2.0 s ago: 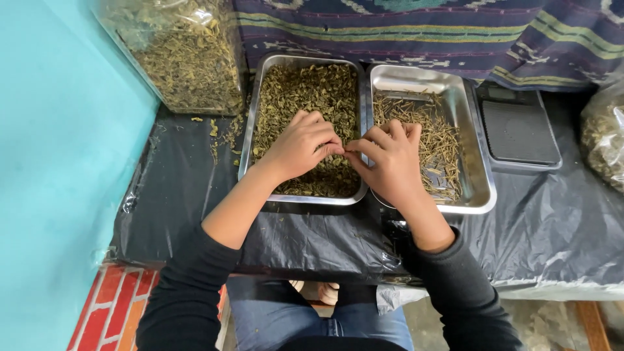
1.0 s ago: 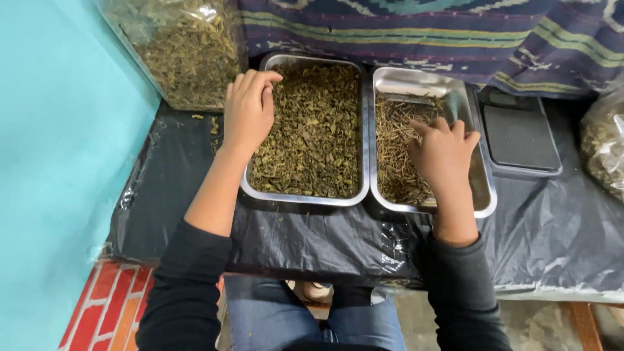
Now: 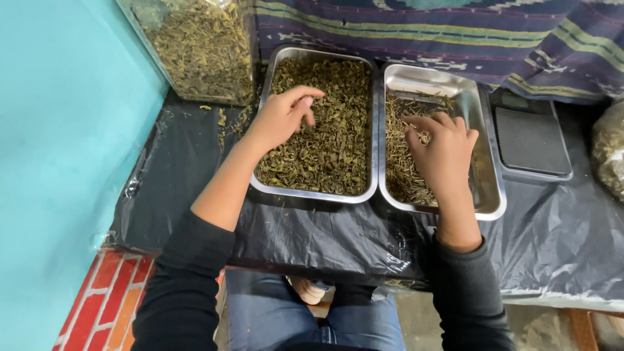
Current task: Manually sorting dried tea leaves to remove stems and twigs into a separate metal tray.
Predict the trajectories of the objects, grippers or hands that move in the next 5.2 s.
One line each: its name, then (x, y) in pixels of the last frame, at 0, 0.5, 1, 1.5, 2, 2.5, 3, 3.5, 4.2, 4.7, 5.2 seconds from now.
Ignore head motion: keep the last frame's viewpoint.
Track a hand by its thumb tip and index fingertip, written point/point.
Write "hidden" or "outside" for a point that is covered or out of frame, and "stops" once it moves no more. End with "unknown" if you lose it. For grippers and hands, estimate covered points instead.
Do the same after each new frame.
thin tea stem: hidden hidden hidden (297, 160) (332, 156) hidden hidden hidden hidden hidden hidden
left hand: (308, 103)/(321, 98) (285, 160)/(290, 159) (295, 160)/(288, 165) (299, 159)/(295, 164) (336, 159)/(338, 133) (306, 154)/(309, 154) (301, 149)/(298, 148) (302, 139)/(297, 142) (299, 152)/(299, 152) (302, 148)/(297, 150) (337, 148)/(321, 155)
right hand: (407, 131)/(406, 124) (407, 131)/(402, 126) (403, 131)/(399, 127) (397, 131)/(394, 128) (339, 161)/(336, 153) (425, 122)/(429, 111) (408, 132)/(416, 106) (404, 131)/(410, 108) (400, 131)/(404, 111) (398, 132)/(404, 113) (361, 153)/(362, 142)

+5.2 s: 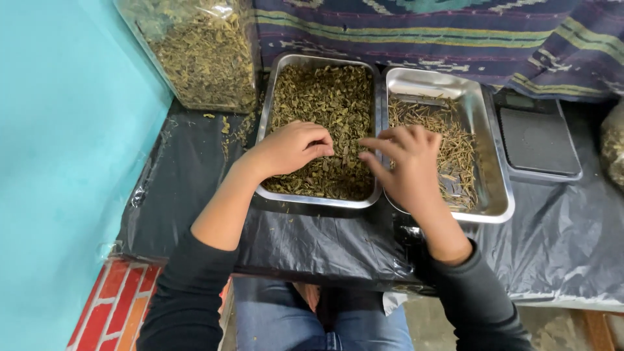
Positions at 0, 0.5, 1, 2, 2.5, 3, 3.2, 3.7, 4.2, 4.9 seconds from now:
left hand: (341, 149)/(325, 156) (335, 134)/(331, 143) (320, 163)/(327, 156) (297, 120)/(308, 110) (315, 129)/(310, 131) (296, 137)/(287, 147) (311, 136)/(314, 142) (289, 114)/(300, 107) (312, 135)/(319, 130) (323, 128)/(315, 133)
right hand: (365, 154)/(366, 142) (383, 144)/(387, 141) (425, 131)/(431, 104) (417, 130)/(422, 107) (412, 131)/(418, 108) (411, 132)/(415, 111) (411, 131)/(413, 111) (416, 126)/(417, 108) (413, 129)/(413, 112) (411, 128)/(410, 113)

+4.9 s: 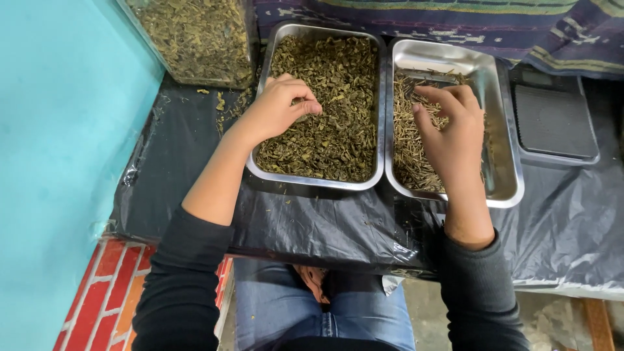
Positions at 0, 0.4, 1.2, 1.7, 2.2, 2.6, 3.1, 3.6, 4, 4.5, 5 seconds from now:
thin tea stem: hidden hidden hidden hidden hidden hidden hidden hidden (361, 96) (381, 112) hidden
left hand: (323, 107)/(315, 113) (313, 70)/(315, 46) (365, 95)/(371, 59) (336, 114)/(350, 89) (311, 149)/(326, 120) (317, 130)/(318, 97) (355, 103)/(346, 98) (354, 108)/(367, 94) (362, 96)/(361, 96) (386, 105)/(387, 96) (342, 128)/(346, 130)
right hand: (417, 108)/(417, 91) (417, 106)/(418, 89) (410, 110)/(411, 93) (412, 108)/(415, 91) (415, 108)/(414, 93) (410, 111)/(411, 95) (414, 110)/(410, 94) (409, 110)/(409, 94) (407, 110)/(406, 94) (377, 120)/(378, 116) (439, 102)/(456, 77)

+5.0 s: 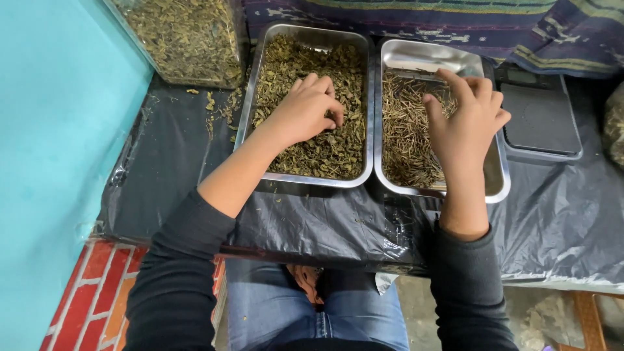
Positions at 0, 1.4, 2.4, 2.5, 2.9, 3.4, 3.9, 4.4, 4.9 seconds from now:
thin tea stem: hidden hidden hidden hidden hidden (333, 119) (350, 126) hidden hidden
left hand: (332, 127)/(337, 130) (312, 135)/(318, 137) (344, 118)/(333, 120) (351, 124)/(344, 123) (327, 120)/(335, 120) (335, 122)/(332, 118) (352, 124)/(347, 125) (328, 112)/(335, 107) (330, 112)/(328, 109)
right hand: (427, 102)/(442, 76) (404, 106)/(404, 106) (351, 133)/(354, 124) (346, 137)/(349, 130) (430, 104)/(428, 81) (403, 102)/(401, 83) (348, 128)/(352, 122) (422, 92)/(428, 82) (392, 100)/(394, 90)

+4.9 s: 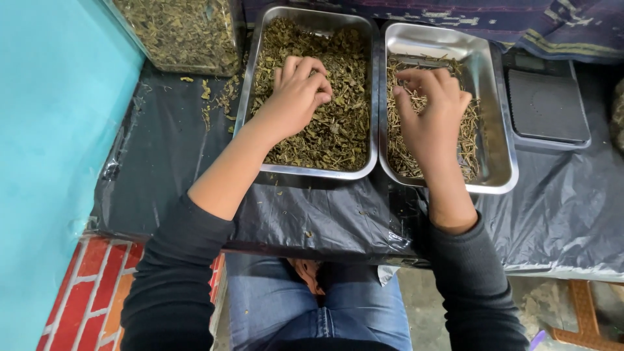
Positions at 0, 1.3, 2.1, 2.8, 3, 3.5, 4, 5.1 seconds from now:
thin tea stem: hidden hidden hidden (353, 110) (372, 103) (411, 93) hidden hidden
left hand: (330, 101)/(328, 98) (302, 89)/(322, 82) (335, 98)/(340, 93) (331, 121)/(339, 125) (342, 163)/(338, 154) (347, 144)/(342, 145) (341, 134)/(339, 131) (345, 131)/(336, 136)
right hand: (396, 88)/(398, 77) (431, 92)/(425, 96) (384, 95)/(387, 82) (360, 112)/(366, 108) (384, 97)/(388, 102) (414, 88)/(424, 98) (431, 97)/(434, 84) (351, 137)/(356, 128)

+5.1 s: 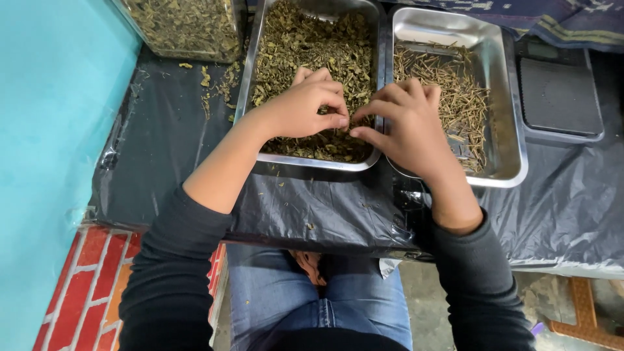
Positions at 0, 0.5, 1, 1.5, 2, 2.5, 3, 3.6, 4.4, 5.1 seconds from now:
thin tea stem: (348, 128) (370, 110) hidden hidden hidden hidden hidden hidden hidden hidden
thin tea stem: hidden hidden hidden hidden hidden hidden hidden hidden (339, 118) (358, 110)
left hand: (350, 122)/(340, 127) (356, 125)/(345, 124) (342, 140)/(367, 118) (298, 86)/(317, 74) (322, 121)/(328, 117) (342, 125)/(335, 124) (310, 107)/(324, 106) (301, 118)/(291, 121) (338, 124)/(330, 122) (329, 114)/(321, 112)
right hand: (356, 129)/(361, 120) (377, 111)/(378, 106) (434, 93)/(436, 66) (427, 90)/(429, 68) (421, 92)/(422, 73) (387, 99)/(392, 86) (352, 116)/(358, 110) (447, 81)/(447, 80) (342, 123)/(345, 117) (359, 114)/(353, 104)

